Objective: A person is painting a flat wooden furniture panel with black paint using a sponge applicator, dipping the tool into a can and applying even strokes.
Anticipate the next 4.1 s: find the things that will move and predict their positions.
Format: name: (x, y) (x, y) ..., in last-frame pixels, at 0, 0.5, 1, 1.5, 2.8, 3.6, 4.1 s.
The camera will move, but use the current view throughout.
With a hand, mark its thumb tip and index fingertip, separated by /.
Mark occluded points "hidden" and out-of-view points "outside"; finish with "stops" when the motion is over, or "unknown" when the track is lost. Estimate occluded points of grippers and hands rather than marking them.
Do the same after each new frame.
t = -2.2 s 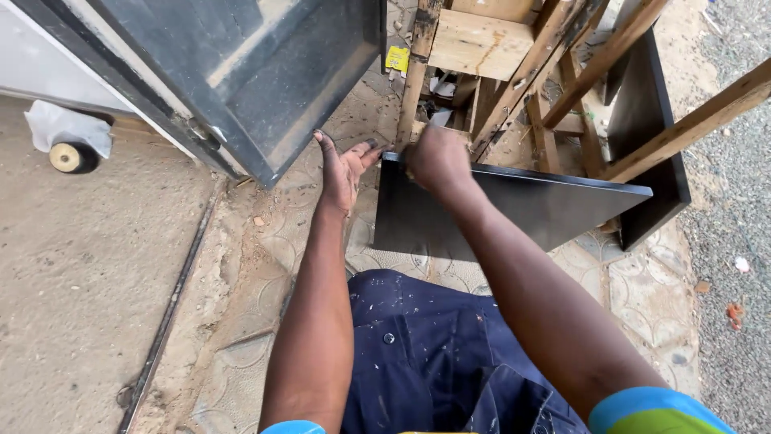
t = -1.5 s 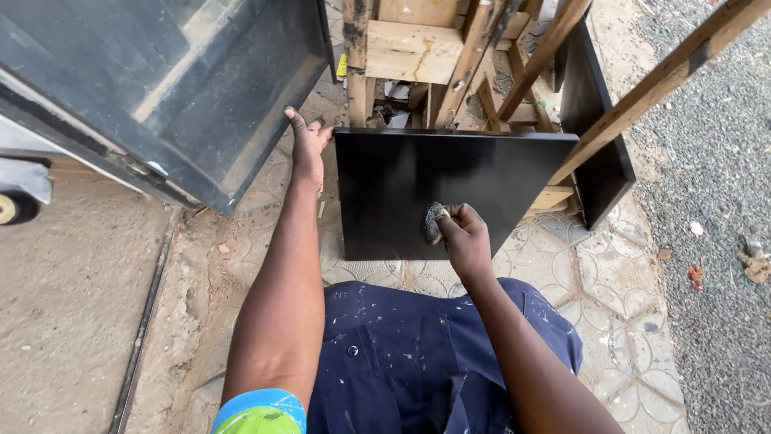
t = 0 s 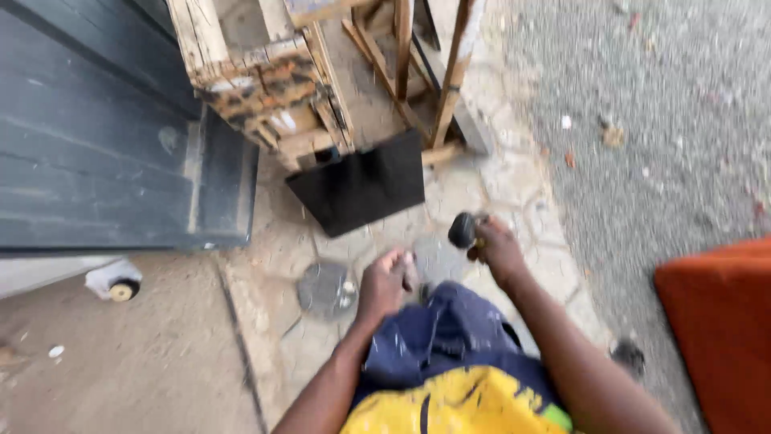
paint-soaked sponge applicator: (465, 230) (590, 232) (759, 165) (662, 116) (636, 147) outside outside
square black wooden panel: (455, 102) (455, 102) (455, 102) (455, 102) (504, 75) (770, 285) outside
left hand: (406, 255)/(413, 268) (494, 220)/(491, 242) (603, 182)/(596, 171) (569, 126)/(565, 126) (541, 76)/(524, 87) outside/(763, 280) outside
right hand: (476, 227)/(475, 229) (600, 232)/(596, 226) outside/(767, 154) (675, 114)/(667, 109) (652, 152)/(643, 148) outside outside

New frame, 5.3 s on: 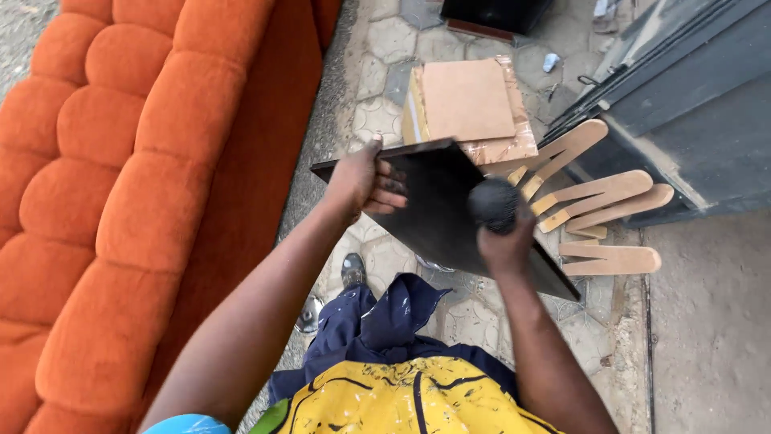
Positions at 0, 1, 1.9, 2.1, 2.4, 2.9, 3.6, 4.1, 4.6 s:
paint-soaked sponge applicator: (494, 205) (691, 76) (640, 101) (712, 103) (571, 179) (541, 160) (470, 98) (471, 97) (433, 113)
square black wooden panel: (443, 215) (524, 5) outside (569, 3) (484, 112) (467, 114) (477, 88) (477, 89) (467, 99)
left hand: (381, 136)/(395, 171) outside outside outside (425, 40)/(415, 58) (401, 77)/(401, 83) (412, 68)/(412, 72) (386, 108)/(388, 110) (387, 131)/(392, 137)
right hand: (486, 211)/(489, 188) (660, 56)/(690, 62) (628, 83)/(656, 97) (689, 79)/(723, 99) (563, 155)/(564, 189) (533, 143)/(538, 166) (457, 94)/(454, 100) (459, 90)/(460, 101) (419, 107)/(420, 110)

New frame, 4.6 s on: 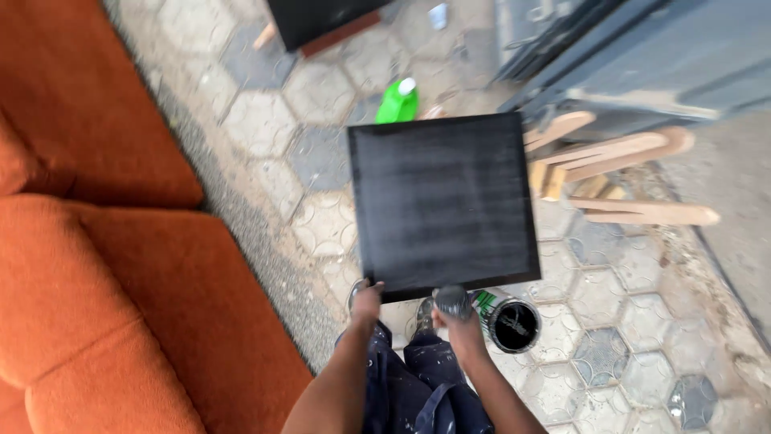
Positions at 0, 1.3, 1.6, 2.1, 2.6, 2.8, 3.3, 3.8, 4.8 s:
paint-soaked sponge applicator: (452, 303) outside outside outside outside outside outside outside outside
left hand: (379, 288)/(385, 282) outside outside outside outside outside outside outside outside
right hand: (432, 308)/(433, 306) outside outside outside outside outside outside outside outside

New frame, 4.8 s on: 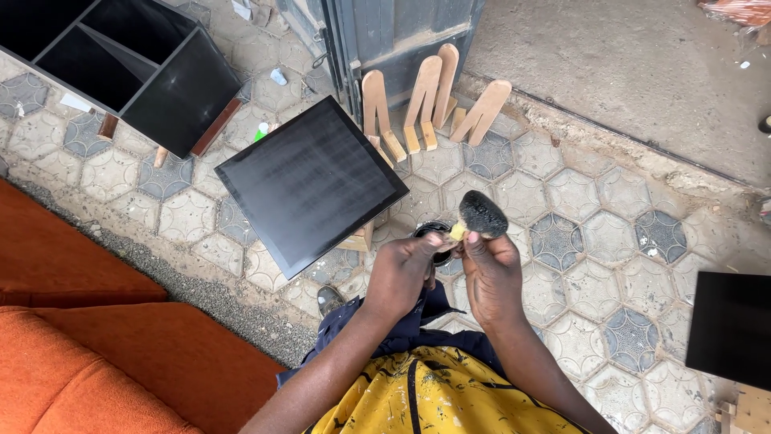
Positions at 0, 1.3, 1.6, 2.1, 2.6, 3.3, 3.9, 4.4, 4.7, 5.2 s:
paint-soaked sponge applicator: (479, 217) (447, 227) (418, 239) (415, 237) (434, 253) (435, 247) (427, 250) (421, 253) (427, 241) (431, 260)
square black wooden panel: (312, 184) (312, 184) (312, 184) (307, 179) (294, 185) (290, 186) (290, 186) (292, 189) (296, 191) (307, 208)
left hand: (434, 234)/(435, 275) (340, 197)/(350, 198) (344, 196)/(348, 211) (384, 196)/(380, 207) (397, 179)/(381, 196) (394, 184)/(377, 199) (397, 182)/(379, 194) (398, 182)/(379, 194) (398, 181)/(379, 193) (393, 208)/(396, 215)
right hand: (468, 230)/(466, 225) (443, 235)/(446, 220) (418, 244)/(416, 243) (416, 239)/(420, 237) (434, 248)/(437, 250) (435, 249)/(430, 253) (432, 251)/(432, 252) (426, 250)/(424, 252) (430, 236)/(431, 237) (435, 257)/(435, 257)

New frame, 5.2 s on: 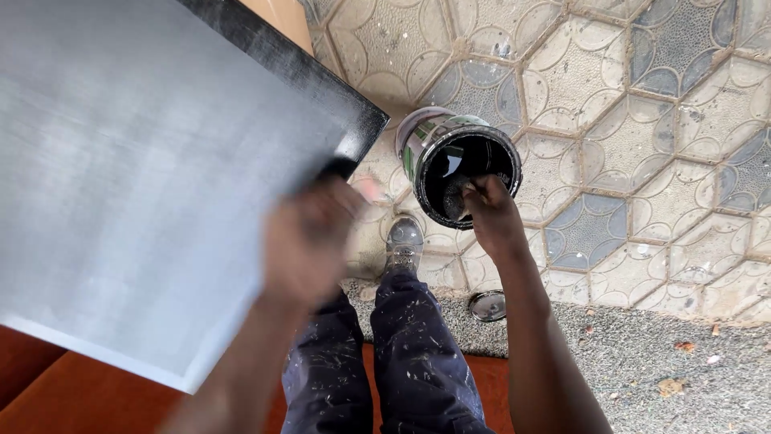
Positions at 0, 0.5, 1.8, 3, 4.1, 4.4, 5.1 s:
paint-soaked sponge applicator: (459, 199) (442, 198) (359, 316) (106, 367) (109, 368) (145, 401) (185, 395)
square black wooden panel: (151, 169) (151, 169) (151, 169) (121, 123) (103, 116) (91, 129) (95, 131)
left hand: (351, 191)/(366, 208) (366, 195)/(411, 202) (328, 344)/(335, 314) (99, 389)/(119, 358) (108, 375)/(106, 355) (118, 423)/(171, 385) (179, 406)/(193, 389)
right hand: (468, 193)/(466, 188) (443, 198)/(449, 188) (348, 294)/(334, 299) outside outside outside outside

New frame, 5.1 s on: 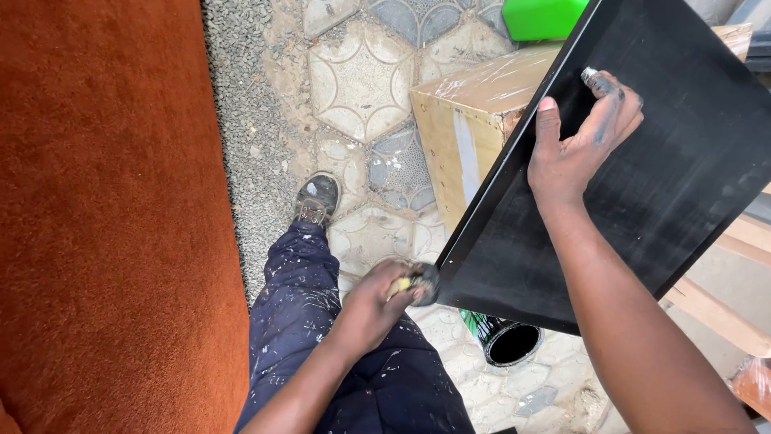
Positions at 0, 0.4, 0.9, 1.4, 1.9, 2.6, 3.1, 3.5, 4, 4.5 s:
paint-soaked sponge applicator: (419, 283) (428, 265) (524, 115) (456, 111) (506, 104) (488, 140) outside (574, 19) (460, 259) (401, 320)
square black wooden panel: (608, 181) (612, 184) (623, 174) (611, 178) (615, 174) (614, 184) (611, 181) (608, 181) (608, 181) (592, 194)
left hand: (419, 288)/(416, 281) (431, 272)/(419, 272) (521, 127)/(515, 112) (455, 120)/(447, 112) (505, 110)/(490, 108) (483, 142)/(481, 137) outside (572, 36)/(577, 13) (455, 282)/(453, 269) (409, 327)/(405, 309)
right hand: (551, 100)/(582, 80) (607, 43)/(625, 42) (616, 26)/(629, 34) outside/(648, 10) outside (626, 12)/(660, 11) (624, 9)/(663, 5) (620, 3)/(655, 2) (625, 8)/(648, 20) (560, 123)/(598, 97)

